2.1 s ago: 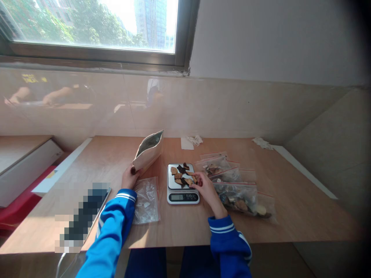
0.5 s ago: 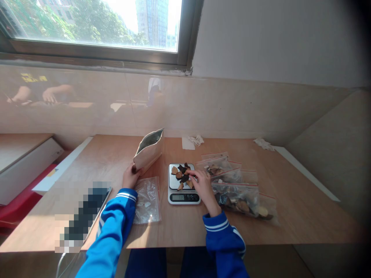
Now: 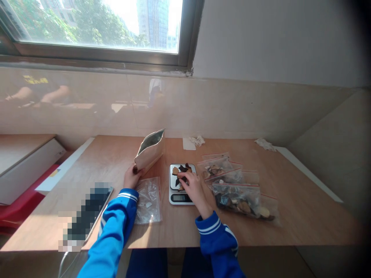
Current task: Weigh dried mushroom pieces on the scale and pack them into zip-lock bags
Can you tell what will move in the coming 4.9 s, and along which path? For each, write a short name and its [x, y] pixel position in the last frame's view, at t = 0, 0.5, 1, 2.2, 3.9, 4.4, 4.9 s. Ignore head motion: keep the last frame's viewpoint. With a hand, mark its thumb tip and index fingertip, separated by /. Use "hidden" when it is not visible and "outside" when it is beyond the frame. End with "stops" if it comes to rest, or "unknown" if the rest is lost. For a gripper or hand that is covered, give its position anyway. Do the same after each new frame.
brown kraft paper pouch: [150, 152] [151, 152] [152, 157] [154, 160] [158, 174] [154, 169] [151, 166]
right hand: [182, 179]/[177, 175] [184, 188]/[181, 188] [198, 178]/[194, 174] [196, 170]/[197, 169] unknown

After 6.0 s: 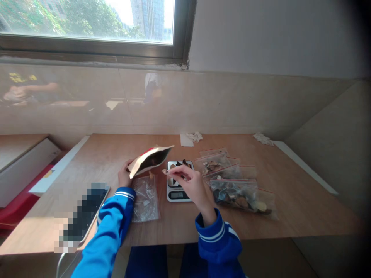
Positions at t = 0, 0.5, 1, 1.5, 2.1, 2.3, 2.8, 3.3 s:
brown kraft paper pouch: [149, 161] [144, 148] [144, 146] [144, 147] [146, 149] [147, 149] [153, 161] [153, 161]
right hand: [170, 174]/[168, 173] [182, 169]/[181, 169] [174, 169]/[172, 171] [197, 175]/[194, 175] [150, 191]/[145, 187] [151, 186]/[145, 185] [180, 166]/[173, 161] [175, 158]/[166, 156]

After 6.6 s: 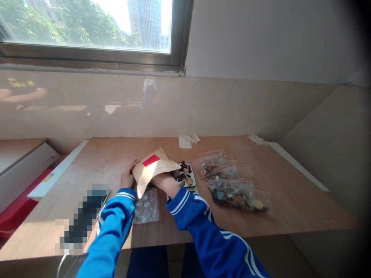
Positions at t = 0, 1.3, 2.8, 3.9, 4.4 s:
brown kraft paper pouch: [153, 168] [152, 153] [152, 152] [143, 147] [144, 147]

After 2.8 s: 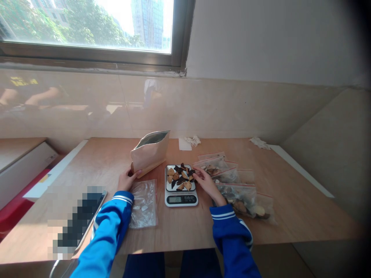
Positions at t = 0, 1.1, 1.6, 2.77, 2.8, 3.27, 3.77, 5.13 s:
brown kraft paper pouch: [150, 154] [141, 149] [142, 149] [146, 163] [146, 163] [138, 149] [142, 153] [142, 153]
clear zip-lock bag: [143, 204] [143, 204] [143, 204] [143, 204] [143, 204] [143, 204] [145, 204] [156, 174]
left hand: [140, 171]/[138, 168] [138, 168]/[134, 165] [138, 169]/[134, 166] [137, 174]/[138, 165] [138, 174]/[138, 165] [137, 170]/[125, 160] [157, 201]/[153, 186] [144, 163]/[152, 161]
right hand: [194, 174]/[192, 169] [200, 185]/[197, 183] [202, 187]/[195, 178] [161, 157]/[157, 155] [163, 156]/[157, 153] [191, 190]/[183, 187] [199, 216]/[192, 215] [174, 178]/[173, 176]

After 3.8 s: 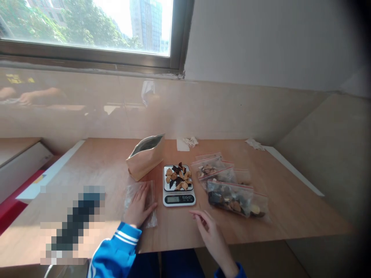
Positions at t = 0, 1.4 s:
clear zip-lock bag: [143, 204] [154, 174]
left hand: [155, 201]/[150, 186] [143, 162]/[150, 162]
right hand: [197, 215]/[189, 214] [172, 178]/[171, 176]

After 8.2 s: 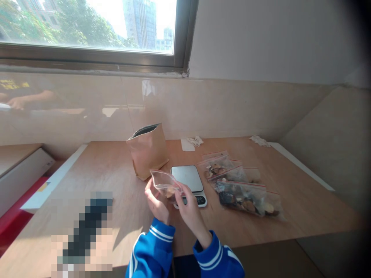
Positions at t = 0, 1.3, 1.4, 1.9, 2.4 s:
clear zip-lock bag: [166, 188] [185, 204] stops
pile of dried mushroom pieces: [168, 195] [188, 209] stops
right hand: [176, 193]/[174, 183] [208, 193]/[201, 190] stops

